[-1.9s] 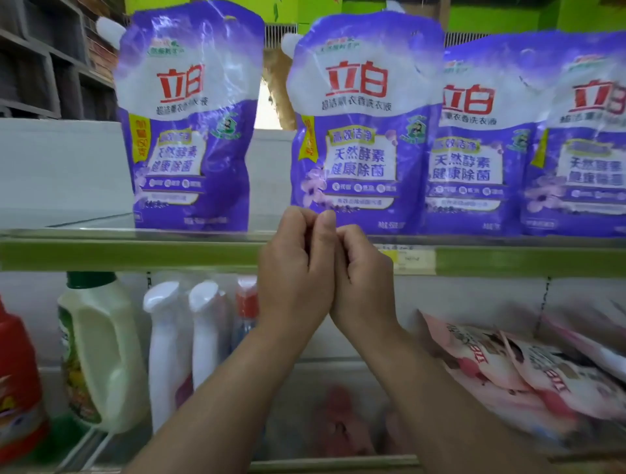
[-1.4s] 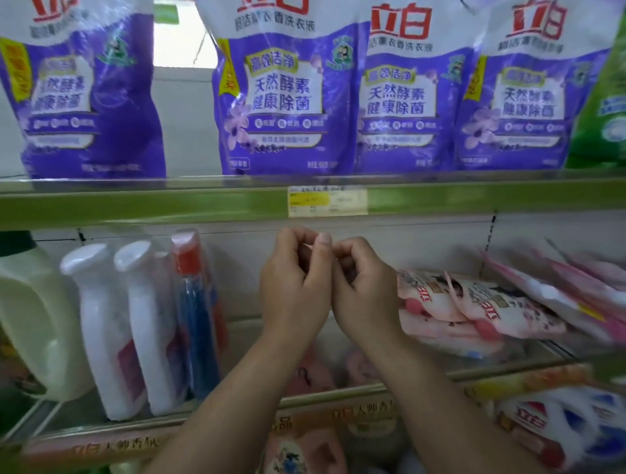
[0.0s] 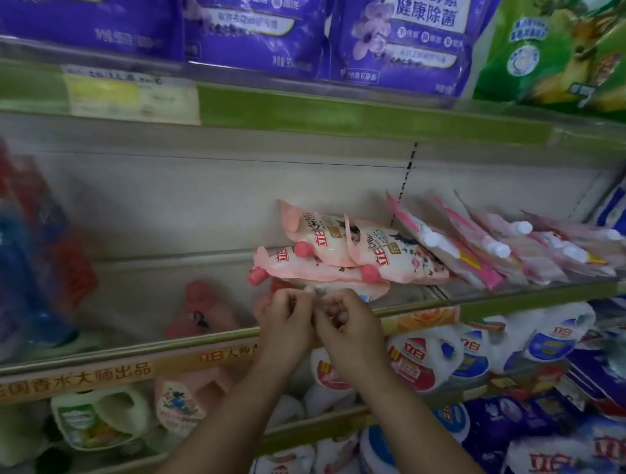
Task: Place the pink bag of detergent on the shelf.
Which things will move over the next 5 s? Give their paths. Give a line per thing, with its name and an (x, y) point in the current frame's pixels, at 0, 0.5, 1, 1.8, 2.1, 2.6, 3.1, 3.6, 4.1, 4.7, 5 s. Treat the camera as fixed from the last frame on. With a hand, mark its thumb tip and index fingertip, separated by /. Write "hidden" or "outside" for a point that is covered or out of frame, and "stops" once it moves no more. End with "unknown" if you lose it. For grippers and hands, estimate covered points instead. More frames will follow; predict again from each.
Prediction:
peach floral detergent pouch: (308, 268) (308, 268) (296, 262) (295, 262) (293, 263) (290, 256) (242, 237) (242, 237) (240, 238) (235, 233) (236, 232)
left hand: (308, 286)/(312, 301) (300, 277)/(304, 286) (291, 266)/(301, 273) (295, 256)/(304, 267) (293, 258)/(306, 265) (277, 249)/(287, 251) (204, 208)/(210, 218) (205, 209)/(214, 210) (192, 209)/(208, 216) (187, 189)/(189, 192) (170, 226)/(188, 229)
right hand: (310, 307)/(316, 306) (330, 295)/(337, 288) (305, 277)/(314, 267) (307, 275)/(313, 263) (308, 278)/(314, 266) (319, 271)/(324, 260) (298, 255)/(302, 251) (274, 250)/(292, 226) (248, 262)/(260, 243) (235, 273)/(256, 243) (233, 293)/(246, 255)

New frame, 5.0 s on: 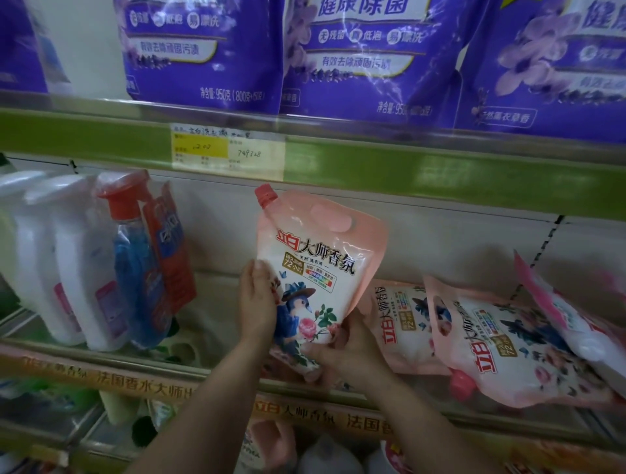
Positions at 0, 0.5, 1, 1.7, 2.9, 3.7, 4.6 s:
peach floral detergent pouch: (313, 281) (328, 281) (320, 278) (314, 278) (317, 288) stops
left hand: (255, 260)/(270, 265) (277, 273)/(274, 271) (275, 295)/(265, 291) (276, 304)/(250, 298) (336, 362)/(333, 353) (403, 342)/(412, 346) (410, 322)/(419, 332)
right hand: (299, 347)/(321, 306) (299, 350)/(313, 322) (296, 361)/(315, 319) (303, 346)/(315, 313) (372, 334)/(376, 313) (426, 335)/(429, 322) (436, 332)/(444, 322)

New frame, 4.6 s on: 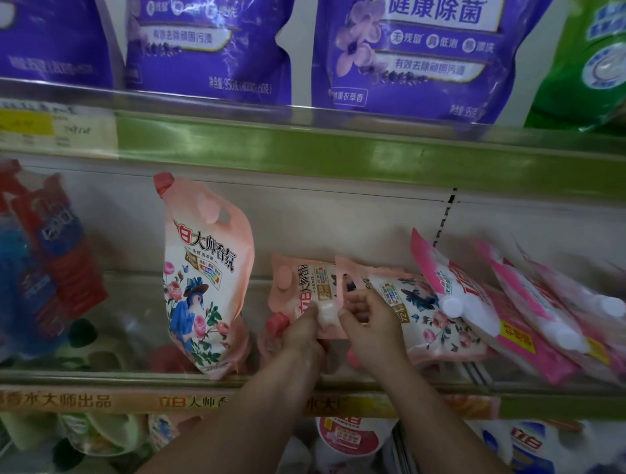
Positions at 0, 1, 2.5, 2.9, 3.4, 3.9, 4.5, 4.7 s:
peach floral detergent pouch: (311, 295) (347, 266) (344, 265) (339, 264) (322, 264) (316, 262) stops
peach floral detergent pouch: (411, 315) (421, 332) stops
left hand: (321, 302)/(331, 311) (346, 226)/(352, 219) (305, 211)/(307, 218) (302, 219)/(283, 213) (310, 263)/(277, 249) (296, 285)/(270, 268) (289, 294)/(266, 276) (290, 296)/(267, 276)
right hand: (338, 307)/(342, 297) (368, 274)/(387, 254) (374, 246)/(382, 266) (359, 256)/(355, 246) (336, 253)/(338, 245) (297, 293)/(312, 265) (299, 295)/(311, 280) (295, 305)/(313, 283)

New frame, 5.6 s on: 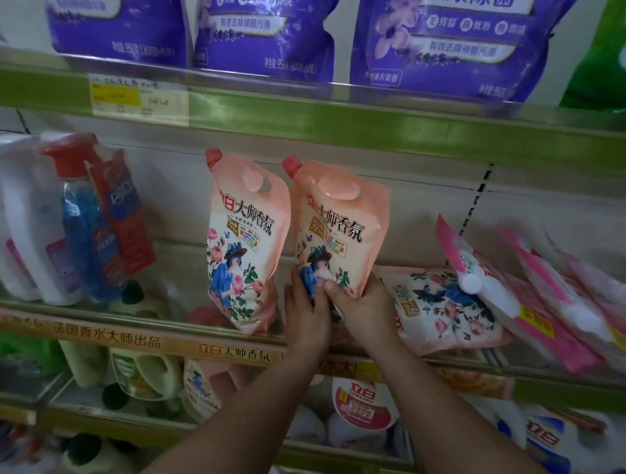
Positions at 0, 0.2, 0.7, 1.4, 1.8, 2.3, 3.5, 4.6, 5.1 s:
peach floral detergent pouch: (337, 239) (336, 238) (334, 241) (331, 257) stops
peach floral detergent pouch: (438, 308) (438, 308) (438, 308) (438, 308) (438, 308) (438, 308) (437, 304) (465, 271) (461, 286)
left hand: (319, 277)/(295, 261) (322, 284)/(299, 267) (326, 292)/(301, 269) (355, 345)/(338, 327) (395, 373)/(390, 366) (438, 350)/(456, 368) (453, 308)/(464, 314) (435, 269)/(444, 259) (424, 284)/(424, 276)
right hand: (327, 280)/(340, 267) (328, 283)/(342, 272) (333, 288)/(344, 276) (384, 338)/(402, 323) (415, 359)/(435, 345) (451, 338)/(462, 321) (471, 328)/(467, 302) (502, 280)/(499, 265) (492, 278)/(472, 278)

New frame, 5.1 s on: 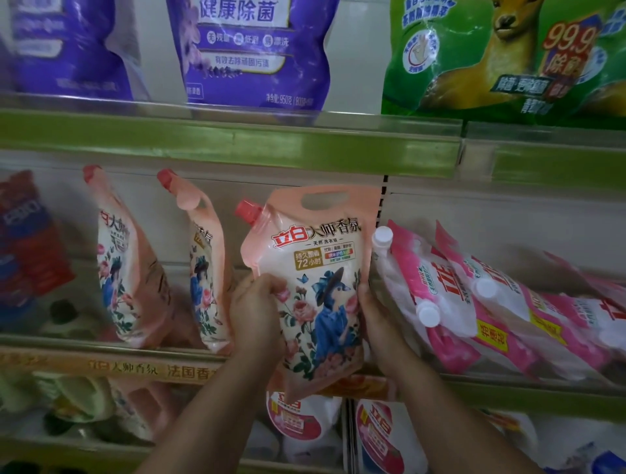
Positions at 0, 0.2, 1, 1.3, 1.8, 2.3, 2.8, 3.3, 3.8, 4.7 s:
peach floral detergent pouch: (315, 288) (309, 285) (329, 262) (329, 265) (326, 269) (335, 266) (338, 264) (333, 261) (329, 259) (326, 267)
left hand: (286, 288)/(283, 280) (277, 291)/(274, 282) (283, 243)/(289, 240) (287, 238)/(288, 238) (311, 287)/(264, 274) (318, 278)/(291, 259) (348, 309)/(301, 270) (356, 341)/(286, 277) (352, 346)/(297, 290) (392, 379)/(346, 327)
right hand: (355, 279)/(336, 280) (345, 279)/(329, 285) (368, 276)/(358, 276) (360, 273)/(358, 259) (357, 264)/(354, 253) (369, 268)/(364, 249) (369, 271)/(365, 251) (363, 274)/(362, 249) (357, 303)/(360, 283) (397, 347)/(402, 330)

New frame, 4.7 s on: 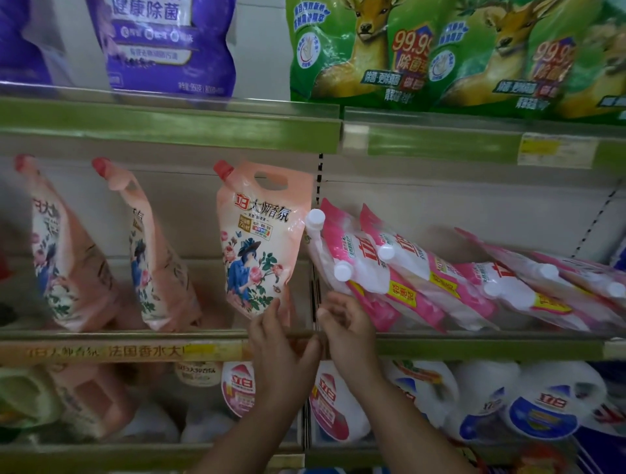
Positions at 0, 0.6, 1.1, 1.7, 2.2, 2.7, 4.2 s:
bright pink and white detergent pouch: (331, 269) (331, 269) (331, 269) (324, 251) (385, 234) (416, 245) (373, 248)
pair of bright pink and white detergent pouches: (396, 271) (396, 271) (396, 271) (388, 259) (419, 240) (467, 242) (450, 243)
left hand: (316, 336)/(278, 296) (344, 342)/(325, 309) (373, 303)/(321, 271) (386, 265)/(340, 250) (440, 234)/(415, 234) (482, 233)/(421, 213) (378, 263)/(376, 253)
right hand: (319, 308)/(321, 292) (343, 327)/(345, 315) (387, 306)/(427, 277) (371, 285)/(395, 235) (416, 251)/(422, 227) (458, 232)/(472, 210) (443, 258)/(463, 246)

